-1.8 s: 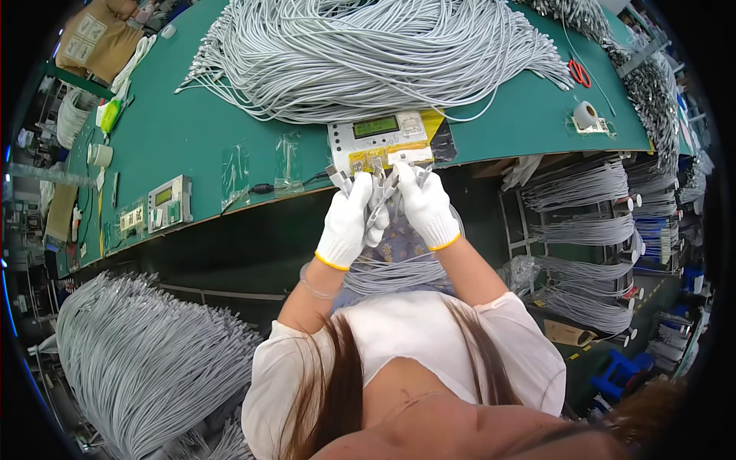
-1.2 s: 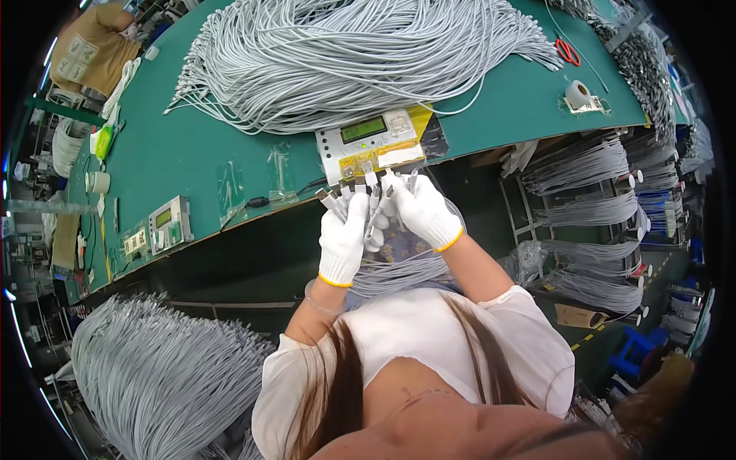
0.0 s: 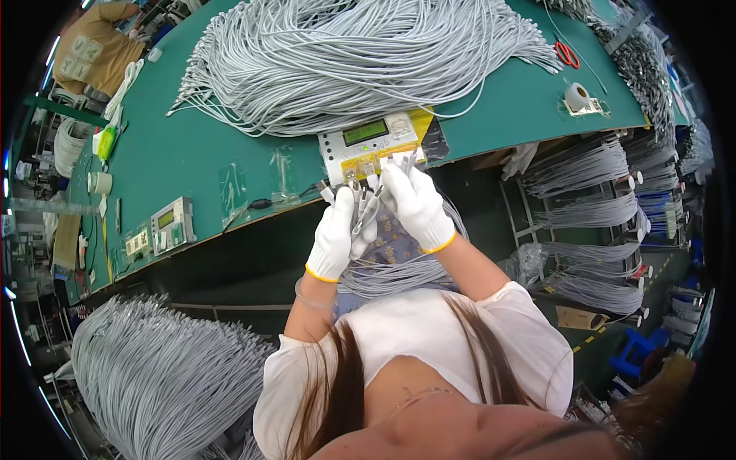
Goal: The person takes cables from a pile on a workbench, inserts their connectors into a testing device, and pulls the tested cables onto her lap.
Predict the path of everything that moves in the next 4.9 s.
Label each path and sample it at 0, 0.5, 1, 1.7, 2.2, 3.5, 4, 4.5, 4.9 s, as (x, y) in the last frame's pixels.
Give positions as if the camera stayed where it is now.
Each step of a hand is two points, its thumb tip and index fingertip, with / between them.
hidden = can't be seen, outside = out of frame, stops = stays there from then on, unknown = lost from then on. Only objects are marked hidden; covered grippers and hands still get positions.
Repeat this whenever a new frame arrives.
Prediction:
bunch of grey USB cables: (368, 209) (353, 213) (396, 268) (352, 276) (376, 280) (402, 270) (417, 268) stops
left hand: (340, 188)/(371, 211) (318, 203)/(354, 218) (270, 239)/(282, 277) (257, 251)/(269, 248) (354, 192)/(358, 173) (354, 191)/(373, 191) (398, 226)/(401, 227) (378, 197)/(390, 205) (367, 184)/(388, 198)
right hand: (390, 181)/(387, 192) (384, 186)/(392, 191) (594, 196)/(591, 212) (414, 164)/(410, 187) (393, 173)/(397, 200) (448, 169)/(435, 161) (433, 210)/(430, 224) (437, 176)/(430, 196) (428, 180)/(431, 208)

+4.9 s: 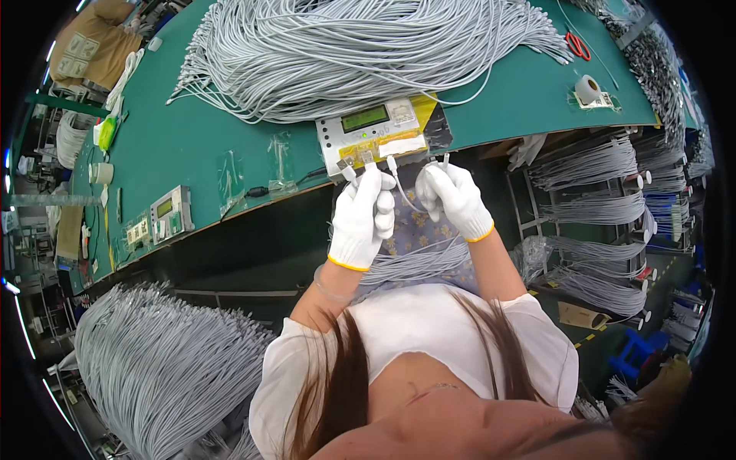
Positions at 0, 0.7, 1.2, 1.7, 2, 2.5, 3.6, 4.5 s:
bunch of grey USB cables: (414, 259) (401, 260) (397, 261) (396, 258) (395, 259) (409, 260) (405, 256) (403, 254)
left hand: (366, 172)/(388, 187) (344, 175)/(382, 195) (354, 196)/(371, 201) (327, 202)/(346, 204) (332, 212)/(345, 203) (374, 239)/(389, 243) (359, 226)/(372, 216) (375, 191)/(388, 180)
right hand: (430, 169)/(433, 198) (430, 165)/(432, 196) (389, 171)/(391, 194) (409, 162)/(403, 175) (395, 161)/(389, 191) (405, 182)/(402, 188) (417, 144)/(390, 147) (425, 154)/(414, 183)

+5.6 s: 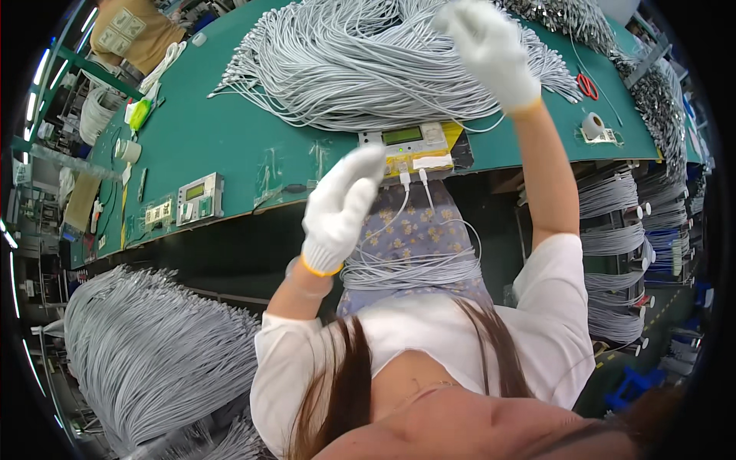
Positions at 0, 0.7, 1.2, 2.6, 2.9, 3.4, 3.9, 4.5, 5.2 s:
bunch of grey USB cables: (443, 34) (454, 215) (361, 233) (369, 235) (381, 234) (446, 233) (441, 236) (430, 207) (455, 188)
left hand: (364, 180)/(369, 150) (209, 184)/(226, 158) (331, 154)/(352, 155) (349, 168)/(360, 151) (339, 136)/(361, 130) (221, 197)/(231, 205) (365, 67)/(379, 63) (232, 182)/(243, 161) (348, 149)/(371, 144)
right hand: (425, 49)/(427, 36) (622, 213)/(614, 224) (433, 116)/(436, 101) (423, 93)/(431, 84) (421, 210)/(419, 204) (631, 227)/(633, 202) (563, 171)/(559, 156) (627, 190)/(624, 204) (543, 126)/(536, 131)

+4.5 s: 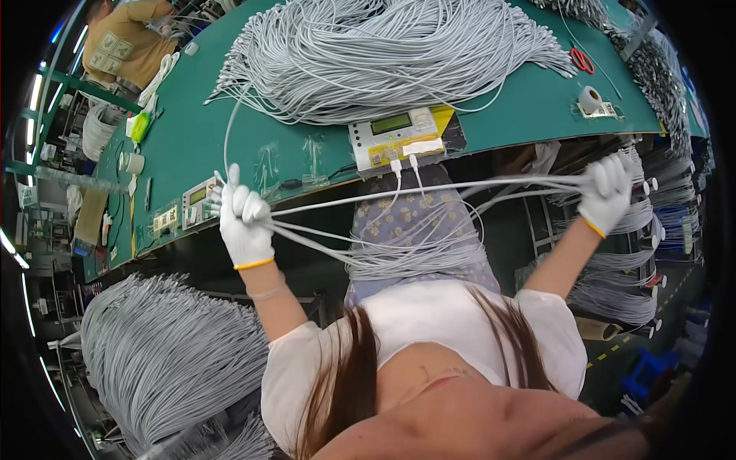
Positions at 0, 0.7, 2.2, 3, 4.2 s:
bunch of grey USB cables: (420, 192) (443, 170) (395, 252) (418, 240) (423, 246)
left hand: (230, 183)/(238, 162) (330, 141)/(354, 134) (355, 209)/(354, 204) (395, 182)/(404, 189) (395, 181)/(404, 182)
right hand: (629, 164)/(627, 179) (532, 102)/(525, 106) (417, 163)/(413, 186) (418, 119)/(417, 146) (442, 164)/(440, 194)

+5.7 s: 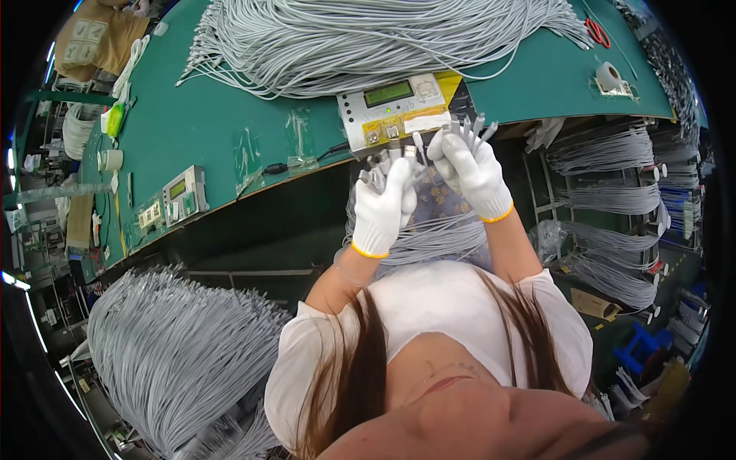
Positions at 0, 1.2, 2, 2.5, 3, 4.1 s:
left hand: (402, 158)/(414, 166) (386, 155)/(404, 170) (395, 143)/(410, 162) (388, 158)/(401, 173) (393, 146)/(413, 156) (388, 161)/(408, 176)
right hand: (443, 139)/(430, 155) (436, 135)/(427, 144) (437, 137)/(428, 152) (416, 143)/(408, 160) (458, 126)/(436, 143) (414, 138)/(405, 157)

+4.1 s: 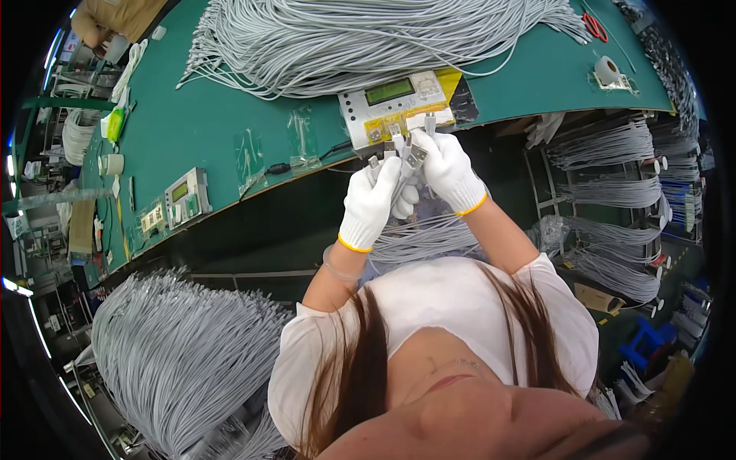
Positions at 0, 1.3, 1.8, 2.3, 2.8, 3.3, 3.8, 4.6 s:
bunch of grey USB cables: (419, 233) (401, 233) (403, 234) (414, 237) (431, 236) (437, 252) (444, 226) (417, 293)
left hand: (390, 158)/(410, 174) (286, 185)/(321, 173) (346, 199)/(367, 204) (362, 208)/(371, 212) (399, 180)/(408, 173) (406, 152)/(416, 182) (403, 139)/(415, 178) (95, 284)/(64, 258)
right hand: (416, 135)/(407, 155) (415, 138)/(413, 165) (419, 137)/(415, 162) (442, 162)/(441, 156) (570, 121)/(580, 67) unknown

